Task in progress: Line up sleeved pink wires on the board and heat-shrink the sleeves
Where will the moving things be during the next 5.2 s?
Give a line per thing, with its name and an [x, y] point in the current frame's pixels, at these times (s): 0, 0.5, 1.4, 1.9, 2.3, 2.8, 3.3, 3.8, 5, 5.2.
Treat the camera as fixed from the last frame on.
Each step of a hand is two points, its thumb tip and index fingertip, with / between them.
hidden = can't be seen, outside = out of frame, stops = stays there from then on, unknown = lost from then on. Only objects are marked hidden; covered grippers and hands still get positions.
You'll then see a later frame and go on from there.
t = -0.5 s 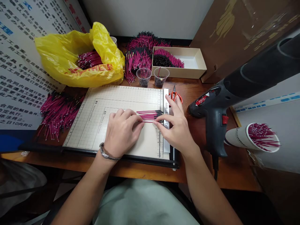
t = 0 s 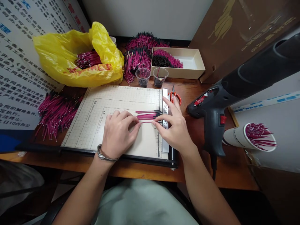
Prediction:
bunch of pink wires with black sleeves: [149, 115] [150, 116] [149, 125] [148, 125] [149, 125] [151, 126] [135, 115] [140, 109] stops
left hand: [137, 121]/[137, 124] [149, 120]/[151, 105] [161, 135]/[161, 118] [160, 138]/[159, 119] [161, 139]/[159, 120] [155, 135]/[155, 114] [143, 126]/[145, 109] [147, 121]/[149, 105] [115, 141]/[113, 126] [96, 75]/[121, 89]
right hand: [155, 121]/[153, 124] [164, 112]/[161, 107] [163, 112]/[160, 106] [162, 120]/[158, 106] [163, 122]/[157, 109] [165, 117]/[161, 107] [163, 118]/[160, 107] [162, 119]/[159, 107] [159, 119]/[160, 104] [157, 114]/[158, 98]

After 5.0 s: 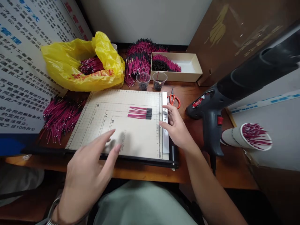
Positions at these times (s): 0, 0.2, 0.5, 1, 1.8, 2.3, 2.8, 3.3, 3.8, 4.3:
single pink wire with black sleeve: hidden hidden hidden [141, 118] [144, 119] [138, 138] [140, 142] [140, 143] [139, 144] [137, 143]
left hand: [118, 142]/[116, 128] [105, 82]/[126, 93] unknown
right hand: [159, 120]/[160, 106] [158, 115]/[158, 100] [153, 115]/[151, 105] [156, 140]/[155, 125] [142, 164]/[151, 135] [146, 169]/[151, 142] [149, 165]/[149, 143] [153, 163]/[149, 144] [139, 202]/[130, 177] [145, 184]/[146, 192]

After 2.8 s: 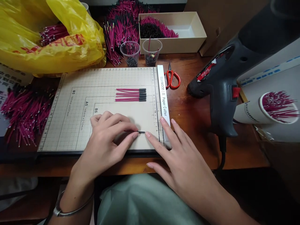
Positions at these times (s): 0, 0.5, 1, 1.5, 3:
left hand: [135, 130]/[137, 132] [135, 130]/[136, 134] [134, 134]/[135, 137] [129, 133]/[129, 136] [132, 133]/[132, 136]
right hand: [148, 158]/[145, 133] [153, 155]/[146, 133] [135, 220]/[121, 182] [144, 184]/[147, 193] [147, 161]/[143, 137]

